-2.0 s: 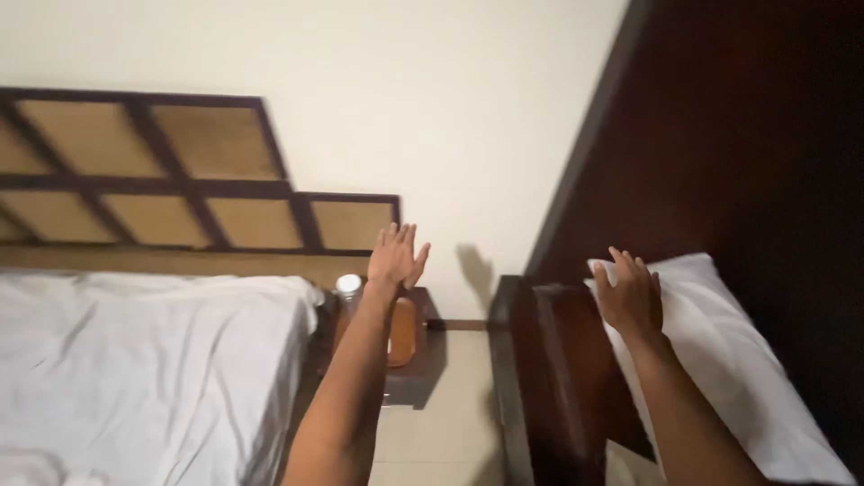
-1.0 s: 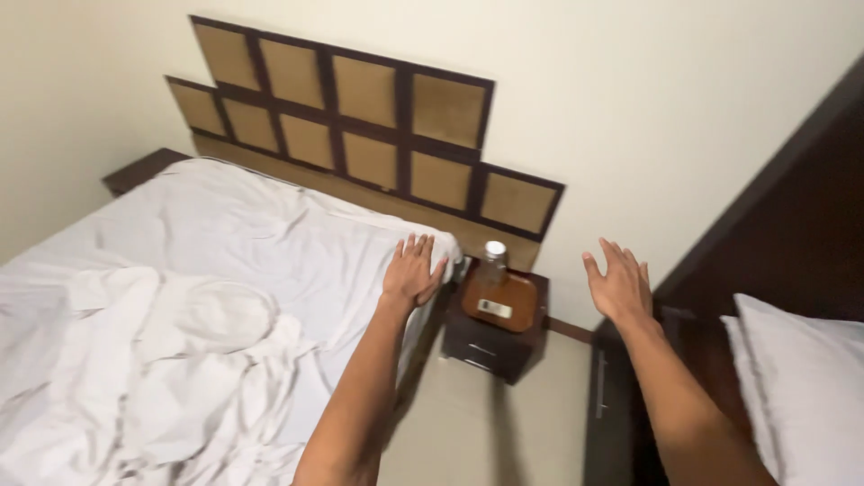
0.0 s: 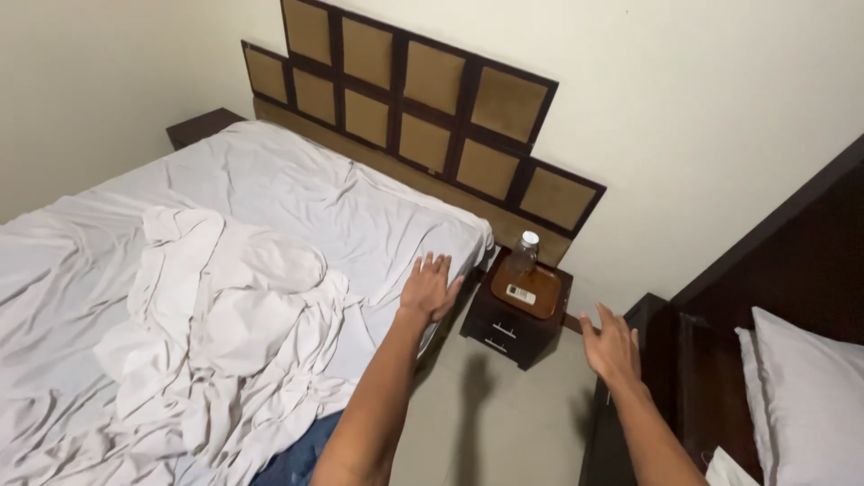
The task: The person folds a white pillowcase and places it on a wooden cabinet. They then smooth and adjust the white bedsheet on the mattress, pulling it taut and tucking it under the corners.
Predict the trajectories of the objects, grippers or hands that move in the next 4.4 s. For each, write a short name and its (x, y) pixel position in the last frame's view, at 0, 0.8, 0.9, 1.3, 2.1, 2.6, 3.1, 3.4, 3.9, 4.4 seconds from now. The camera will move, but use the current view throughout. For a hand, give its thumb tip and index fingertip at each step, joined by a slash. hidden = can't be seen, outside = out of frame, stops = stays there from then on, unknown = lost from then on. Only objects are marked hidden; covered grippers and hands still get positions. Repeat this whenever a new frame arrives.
crumpled white sheet: (223, 324) (223, 324) (223, 324) (223, 324) (223, 324) (247, 331) (246, 325) (240, 305) (290, 277) (301, 278)
left hand: (460, 279)/(446, 254) (337, 272)/(328, 248) (300, 268)/(288, 246) (249, 263)/(238, 245) (254, 296)/(241, 277) (258, 321)/(243, 299) (251, 322)/(249, 305) (274, 297)/(273, 279) (387, 259)/(389, 241) (365, 259)/(364, 244)
right hand: (582, 315)/(600, 301) (486, 311)/(513, 299) (441, 301)/(465, 287) (363, 265)/(389, 250) (286, 303)/(309, 288) (266, 327)/(288, 309) (270, 324)/(278, 318) (295, 297)/(302, 292) (412, 255)/(420, 251) (386, 258)/(393, 248)

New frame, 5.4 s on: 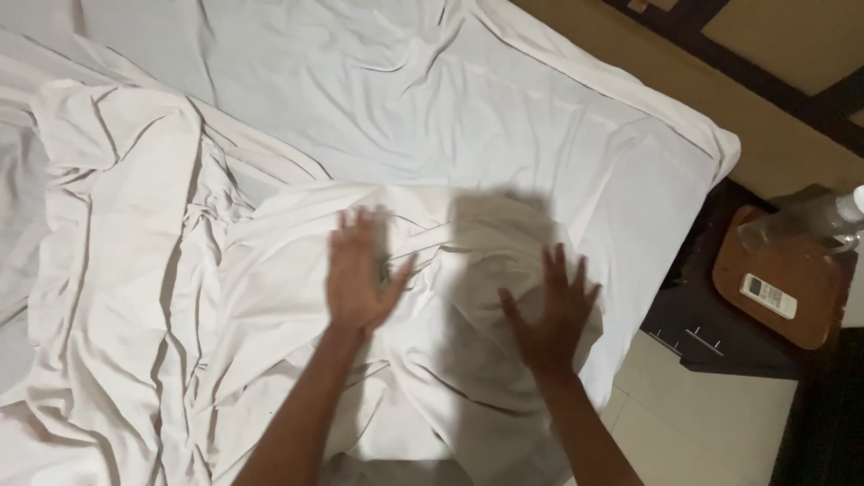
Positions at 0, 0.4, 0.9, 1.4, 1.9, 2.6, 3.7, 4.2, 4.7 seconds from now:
crumpled white sheet: (337, 317) (353, 306) (358, 305) (364, 320) (369, 308) (365, 318) (368, 313) (368, 313) (354, 332)
left hand: (412, 260)/(375, 209) (366, 286)/(344, 256) (451, 275)/(443, 226) (463, 301)/(455, 255) (367, 274)/(342, 245) (461, 287)/(462, 250) (448, 281)/(440, 234) (443, 299)/(439, 256) (422, 313)/(444, 266)
right hand: (500, 291)/(549, 248) (511, 294)/(528, 267) (486, 277)/(502, 238) (465, 300)/(469, 251) (524, 268)/(553, 251) (464, 287)/(474, 254) (461, 289)/(485, 256) (455, 290)/(477, 258) (476, 307)/(486, 276)

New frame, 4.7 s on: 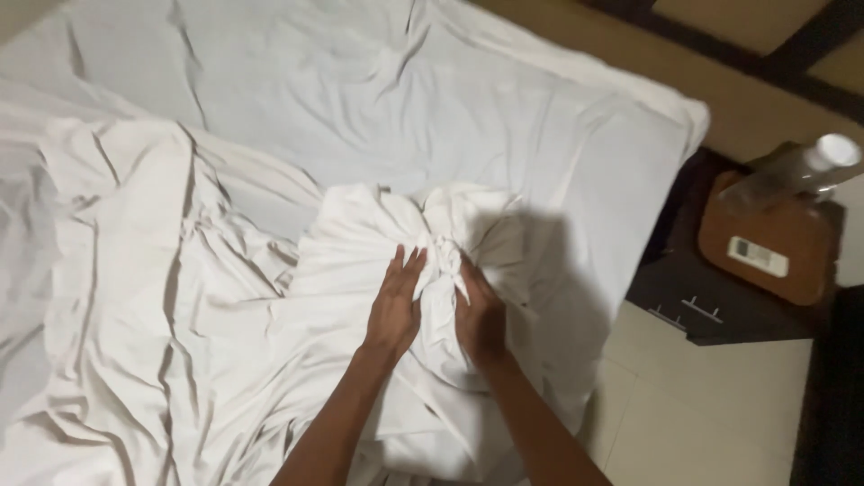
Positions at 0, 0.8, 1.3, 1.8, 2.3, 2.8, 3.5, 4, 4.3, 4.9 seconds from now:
crumpled white sheet: (344, 317) (352, 328) (542, 361) outside hidden hidden hidden outside outside outside
left hand: (409, 298)/(423, 251) (506, 393)/(586, 247) unknown
right hand: (458, 286)/(463, 256) (667, 361)/(717, 280) unknown

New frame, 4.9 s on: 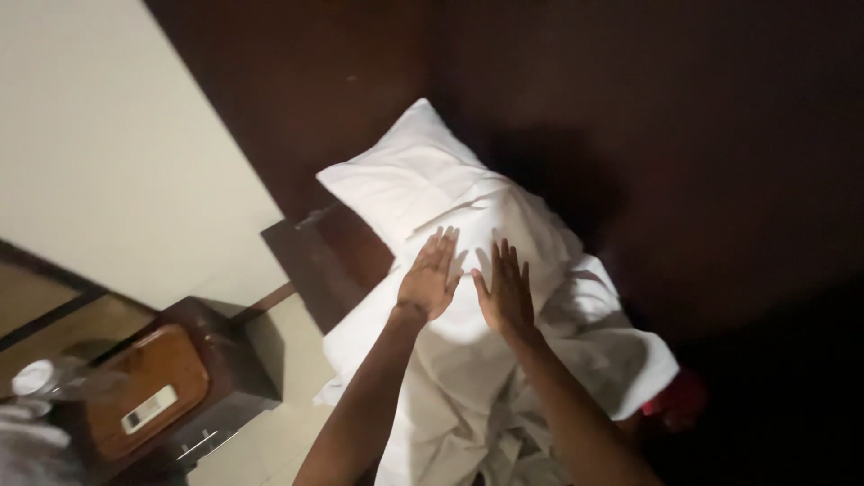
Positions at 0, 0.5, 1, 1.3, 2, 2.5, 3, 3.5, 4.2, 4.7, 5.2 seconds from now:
crumpled white sheet: (479, 337) (479, 337) (471, 325) (467, 328) (461, 328) (507, 299) (531, 300) (521, 305) (490, 331) (487, 336) (496, 331)
left hand: (460, 270)/(451, 232) (363, 368)/(353, 334) (380, 378)/(372, 347) (376, 369)/(378, 348) (396, 348)/(394, 316) (584, 212)/(582, 170) (577, 268)/(581, 242) (588, 281)/(599, 258) (434, 341)/(433, 303) (422, 386)/(429, 356) (431, 383)/(440, 364)
right hand: (473, 272)/(497, 240) (373, 375)/(395, 346) (374, 390)/(398, 360) (401, 388)/(393, 362) (429, 369)/(433, 335) (616, 247)/(621, 197) (592, 263)/(622, 249) (586, 280)/(612, 261) (443, 355)/(478, 325) (412, 397)/(437, 375) (434, 388)/(443, 375)

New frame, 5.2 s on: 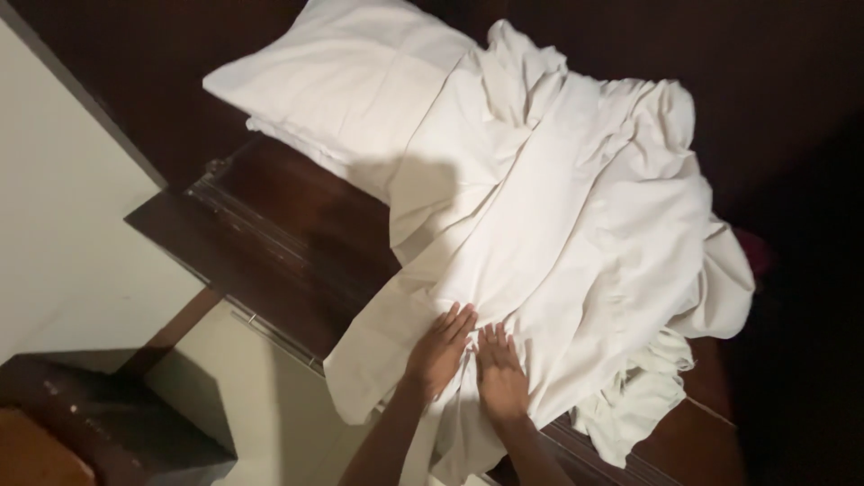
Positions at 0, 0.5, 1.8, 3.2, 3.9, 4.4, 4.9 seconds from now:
crumpled white sheet: (533, 250) (575, 222) (539, 230) (449, 186) stops
left hand: (469, 345)/(474, 315) (518, 252)/(533, 221) (592, 118)/(592, 80) unknown
right hand: (477, 350)/(483, 329) (546, 274)/(543, 245) (585, 150)/(601, 120) unknown

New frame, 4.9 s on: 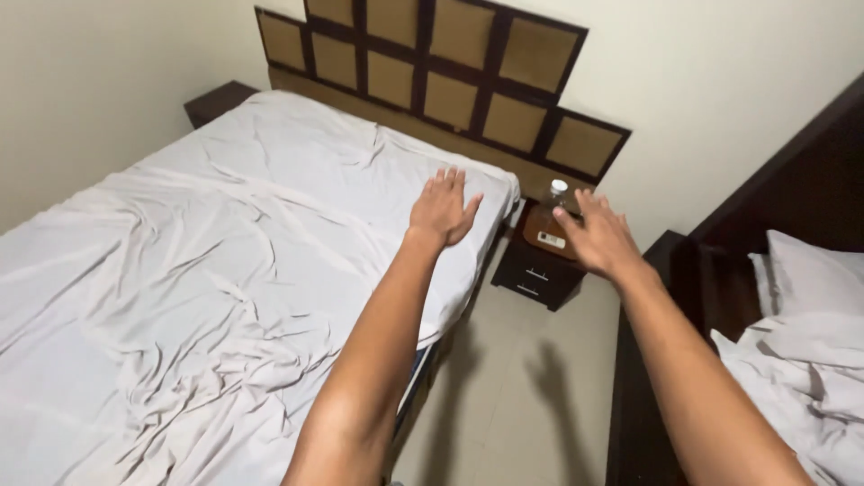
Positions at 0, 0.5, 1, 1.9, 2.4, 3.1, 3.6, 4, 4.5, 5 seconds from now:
left hand: (480, 196)/(458, 169) (466, 244)/(448, 206) (368, 317)/(355, 267) (135, 373)/(137, 322) (129, 347)/(135, 318) outside/(5, 252) outside outside outside outside
right hand: (558, 220)/(582, 197) (559, 263)/(595, 233) (433, 357)/(492, 309) (250, 413)/(325, 361) (158, 349)/(210, 320) (48, 282)/(117, 254) outside outside outside outside

